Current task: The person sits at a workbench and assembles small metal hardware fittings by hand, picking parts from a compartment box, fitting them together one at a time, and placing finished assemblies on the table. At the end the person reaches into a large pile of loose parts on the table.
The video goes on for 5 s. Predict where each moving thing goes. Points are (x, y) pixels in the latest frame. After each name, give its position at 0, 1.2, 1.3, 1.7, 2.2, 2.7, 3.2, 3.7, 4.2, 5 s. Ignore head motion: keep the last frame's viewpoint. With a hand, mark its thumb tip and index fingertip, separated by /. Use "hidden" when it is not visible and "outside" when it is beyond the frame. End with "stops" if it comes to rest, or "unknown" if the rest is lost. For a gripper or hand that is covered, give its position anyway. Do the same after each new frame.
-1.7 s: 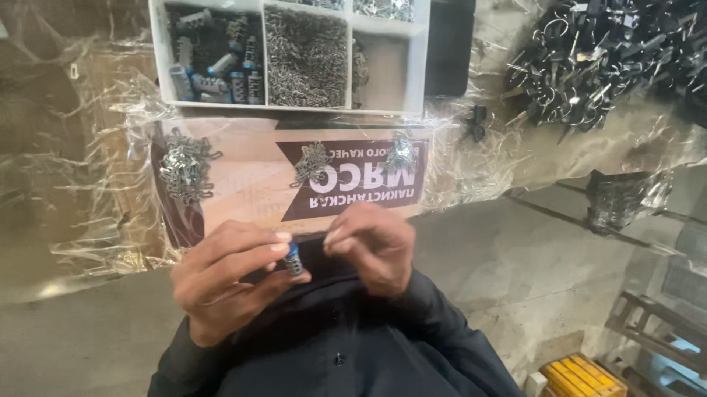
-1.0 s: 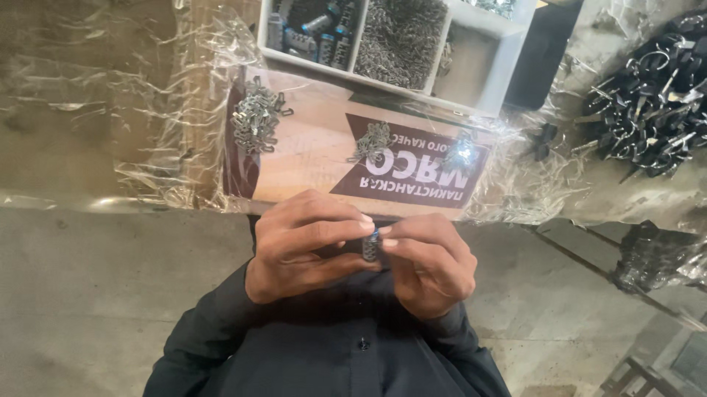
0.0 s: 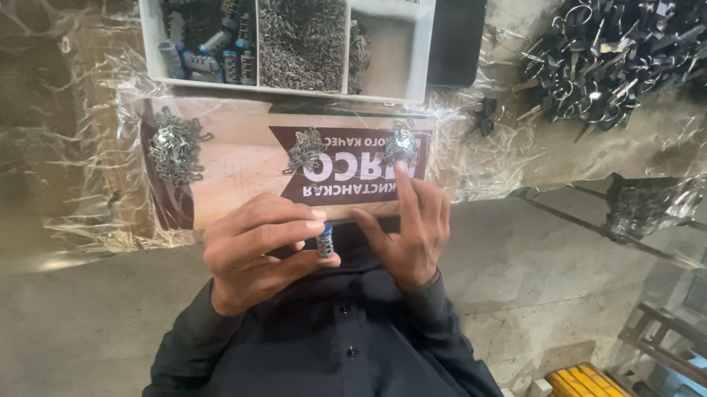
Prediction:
lock cylinder with blue cap: (325, 240) hidden hidden (359, 245) (347, 233) (303, 269) (266, 281) (159, 281) (130, 265) (125, 325)
left hand: (335, 255)/(317, 222) (333, 271)/(325, 240) (338, 262)/(331, 232) (361, 262)/(360, 233) (354, 250)/(343, 216) (307, 284)/(296, 253) (272, 289)/(258, 268) (177, 294)/(143, 265) (155, 276)/(105, 258) (148, 338)/(92, 315)
right hand: (356, 208)/(397, 169) (351, 258)/(345, 257) (348, 256)/(344, 250) (371, 255)/(370, 231) (371, 222)/(368, 204) (335, 260)/(338, 256) (284, 285)/(288, 273) (236, 263)/(237, 252) (213, 262)/(201, 240) (207, 321)/(198, 311)

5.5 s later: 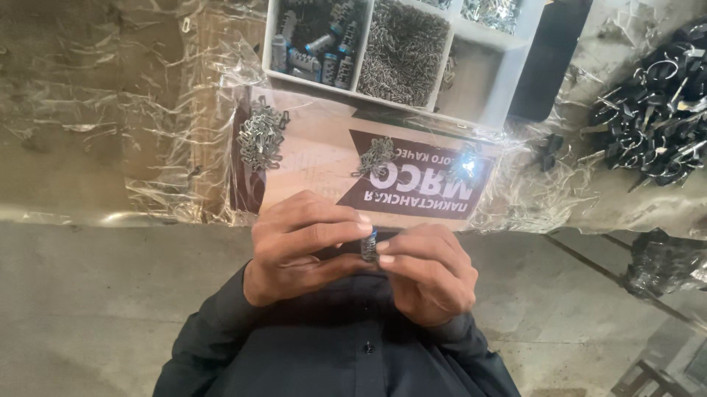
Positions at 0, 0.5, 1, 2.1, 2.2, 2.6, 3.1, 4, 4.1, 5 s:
lock cylinder with blue cap: (369, 245) (401, 235) (420, 232) (406, 280) (401, 283) (377, 305) (360, 305) (304, 257) (290, 247) (266, 222)
black-headed keys on ring: (549, 151) (549, 151) (549, 151) (549, 151) (549, 151) (549, 151) (549, 151) (549, 151) (549, 151) (297, 227)
left hand: (374, 260)/(369, 225) (400, 252)/(401, 221) (420, 247)/(421, 216) (406, 295)/(403, 262) (404, 298)/(399, 263) (378, 321)/(374, 283) (363, 317)/(353, 291) (293, 269)/(301, 259) (281, 253)/(289, 244) (263, 223)/(268, 215)
right hand: (378, 250)/(387, 255) (408, 243)/(409, 224) (417, 225)/(460, 192) (415, 286)/(417, 283) (404, 299)/(407, 290) (384, 298)/(388, 274) (373, 310)/(375, 284) (309, 266)/(316, 258) (294, 280)/(297, 261) (306, 229)/(310, 221)

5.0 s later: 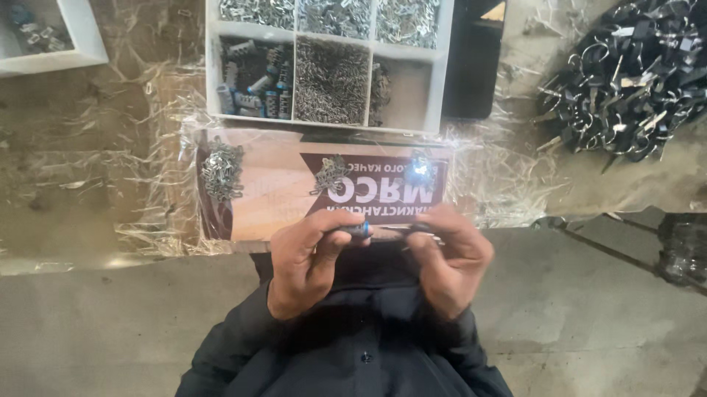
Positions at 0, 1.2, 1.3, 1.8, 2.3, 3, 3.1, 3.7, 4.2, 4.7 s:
lock cylinder with blue cap: (356, 230) (335, 240) (333, 240) (335, 238) (337, 228) hidden hidden hidden hidden hidden
black-headed keys on ring: (415, 232) (356, 237) (359, 239) (358, 236) (354, 225) hidden hidden hidden hidden hidden
black-headed keys on ring: hidden hidden hidden hidden hidden hidden hidden (443, 186) (413, 190) (415, 188)
left hand: (351, 231)/(357, 216) (328, 241)/(327, 232) (330, 247)/(326, 229) (325, 245)/(329, 226) (315, 229)/(314, 216) (366, 184)/(361, 168) (390, 182)/(388, 170) (413, 192)/(417, 181) (407, 198)/(409, 186) (406, 192)/(408, 186)
right hand: (418, 237)/(424, 221) (354, 242)/(356, 233) (357, 243)/(359, 232) (361, 240)/(359, 223) (354, 227)/(353, 216) (505, 101)/(521, 94) (489, 114)/(499, 110) (452, 183)/(453, 175) (415, 188)/(418, 182) (417, 188)/(424, 182)

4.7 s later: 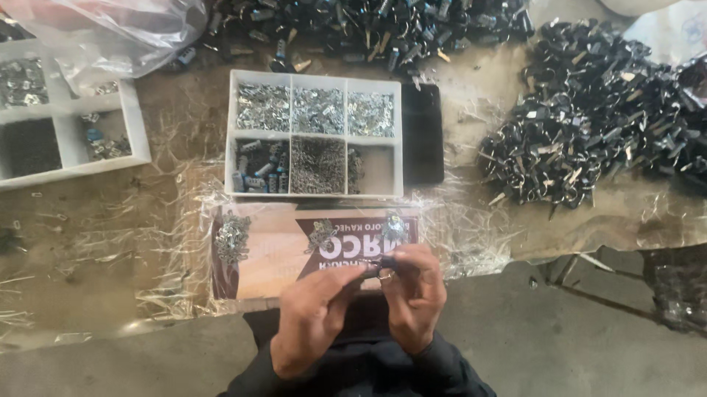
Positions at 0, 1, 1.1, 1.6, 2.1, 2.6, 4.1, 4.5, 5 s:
black-headed keys on ring: (379, 270) (530, 224) (556, 213) (550, 101) stops
lock cylinder with blue cap: hidden hidden hidden hidden (392, 265) (340, 234) (414, 254) (433, 220) (420, 214)
black-headed keys on ring: hidden hidden hidden hidden (420, 283) (422, 262) (417, 226) stops
right hand: (387, 271)/(402, 253) (494, 192)/(506, 186) (509, 184)/(524, 175) (501, 220)/(520, 211) (407, 275)/(409, 260) (410, 228)/(419, 214) (420, 273)/(419, 237) (437, 236)/(433, 214) (422, 229)/(419, 206)

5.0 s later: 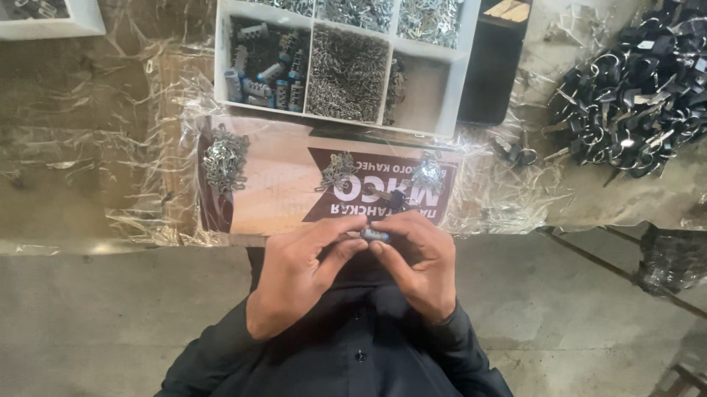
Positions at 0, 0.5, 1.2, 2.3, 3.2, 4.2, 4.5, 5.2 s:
lock cylinder with blue cap: (376, 235) (375, 234) (349, 276) outside hidden hidden hidden hidden
left hand: (358, 243)/(358, 220) (360, 241)/(360, 224) (336, 292)/(331, 251) unknown
right hand: (376, 243)/(378, 224) (373, 244)/(376, 227) (362, 276)/(372, 254) outside unknown

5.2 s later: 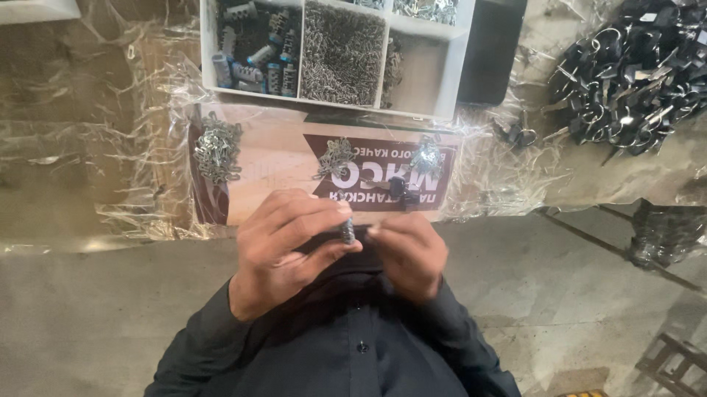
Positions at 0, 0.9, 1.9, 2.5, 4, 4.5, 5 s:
lock cylinder with blue cap: (347, 229) (319, 221) (348, 254) (348, 275) hidden (315, 268) hidden
black-headed keys on ring: (400, 191) (400, 191) (400, 191) (400, 191) (375, 225) (366, 229) hidden
left hand: (354, 243)/(343, 210) (334, 238)/(307, 205) (354, 274)/(342, 232) (358, 291)/(345, 253) (335, 253)/(337, 235) (305, 278)/(295, 266) (286, 219)/(262, 194)
right hand: (377, 235)/(377, 229) (365, 212)/(378, 205) (369, 277)/(370, 264) (366, 274)/(368, 268) (366, 246)/(360, 220) (348, 262)/(347, 251) (504, 157)/(536, 123)

